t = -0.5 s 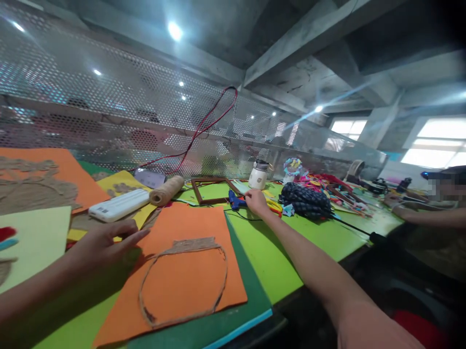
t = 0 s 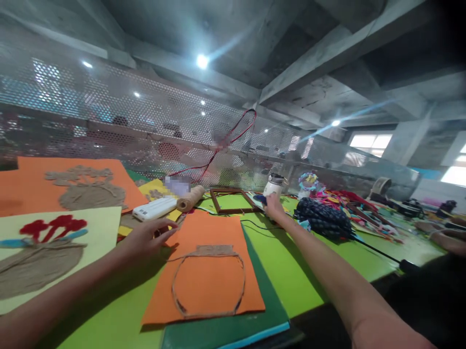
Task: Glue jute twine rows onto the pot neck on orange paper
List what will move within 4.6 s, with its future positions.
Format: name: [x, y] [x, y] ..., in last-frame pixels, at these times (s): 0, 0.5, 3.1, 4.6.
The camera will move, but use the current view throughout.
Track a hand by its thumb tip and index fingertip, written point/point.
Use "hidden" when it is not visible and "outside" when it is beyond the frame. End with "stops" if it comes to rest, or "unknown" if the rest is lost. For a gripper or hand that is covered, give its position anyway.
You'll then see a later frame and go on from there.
blue hot glue gun: [260, 200] [223, 187] [242, 193] [248, 195]
long translucent glue stick: hidden hidden [306, 215] [298, 232]
left hand: [179, 232]/[176, 231] [232, 197]/[233, 204] [253, 206]/[245, 220] [250, 217]/[248, 226]
right hand: [257, 202]/[260, 197] [211, 198]/[214, 197] [264, 198]/[260, 196] [266, 205]/[262, 216]

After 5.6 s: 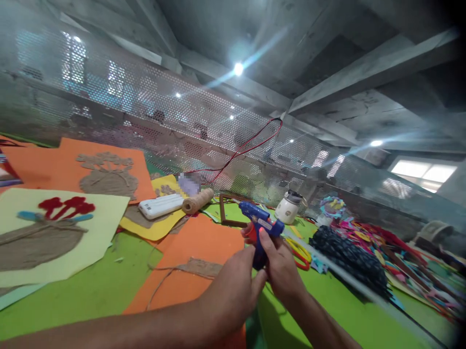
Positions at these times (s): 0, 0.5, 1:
blue hot glue gun: [262, 221] [250, 256] [262, 263]
long translucent glue stick: [342, 274] [311, 217] [317, 248]
jute twine strand: [186, 270] [186, 270] [209, 262]
left hand: [262, 270]/[264, 259] [159, 233]/[153, 241] [191, 255]/[187, 259]
right hand: [260, 226]/[245, 231] [252, 263]/[258, 279] [265, 276]/[266, 283]

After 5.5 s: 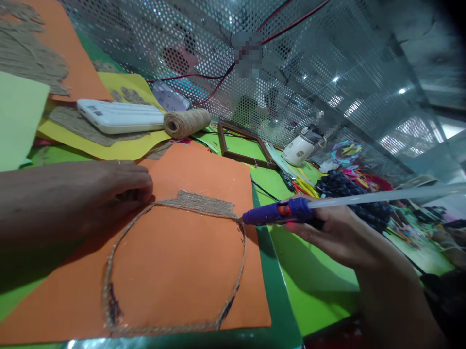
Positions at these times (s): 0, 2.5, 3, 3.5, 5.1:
blue hot glue gun: [282, 211] [274, 212] [275, 209] [280, 213] [249, 211]
long translucent glue stick: [386, 196] [400, 185] [404, 176] [409, 182] [387, 205]
right hand: [283, 228]/[286, 233] [275, 219]/[286, 235] [279, 219]/[291, 233] [281, 223]/[292, 233] [255, 223]/[256, 231]

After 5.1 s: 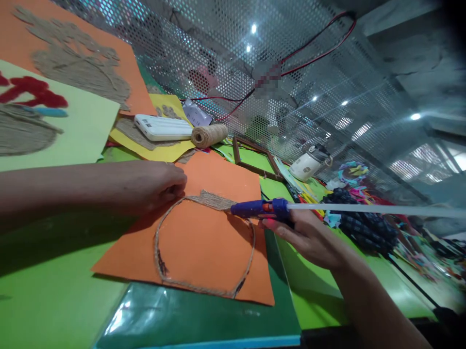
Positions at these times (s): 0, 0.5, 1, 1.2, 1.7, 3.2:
blue hot glue gun: [264, 208] [283, 212] [296, 206] [294, 204] [295, 200] [268, 172]
long translucent glue stick: [371, 209] [379, 195] [387, 191] [388, 186] [389, 189] [270, 200]
right hand: [266, 221]/[265, 230] [285, 222]/[294, 234] [298, 218]/[298, 229] [294, 214]/[296, 232] [292, 213]/[294, 224] [257, 212]/[253, 214]

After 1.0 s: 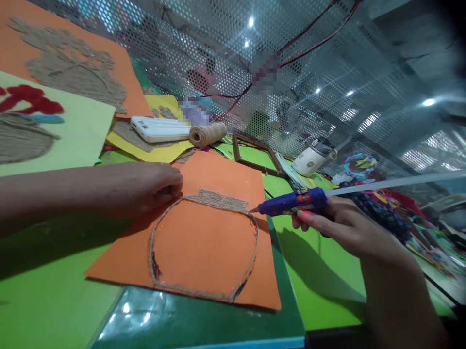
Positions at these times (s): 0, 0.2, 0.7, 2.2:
blue hot glue gun: [295, 203] [293, 201] [294, 196] [266, 169]
long translucent glue stick: [393, 183] [394, 178] [396, 181] [270, 197]
right hand: [299, 215]/[300, 227] [294, 211]/[298, 229] [292, 210]/[295, 222] [257, 210]/[252, 212]

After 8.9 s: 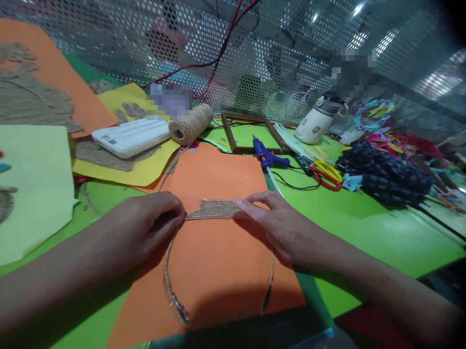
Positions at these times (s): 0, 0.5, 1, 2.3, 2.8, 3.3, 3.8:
jute twine strand: [217, 217] [216, 217] [215, 217] [189, 218] [201, 217] [201, 219] [218, 215]
right hand: [266, 226]/[233, 205] [261, 221]/[233, 198] [257, 226]/[226, 206] [218, 229]/[183, 218] [224, 216]/[192, 208] [228, 223]/[202, 216] [238, 211]/[226, 205]

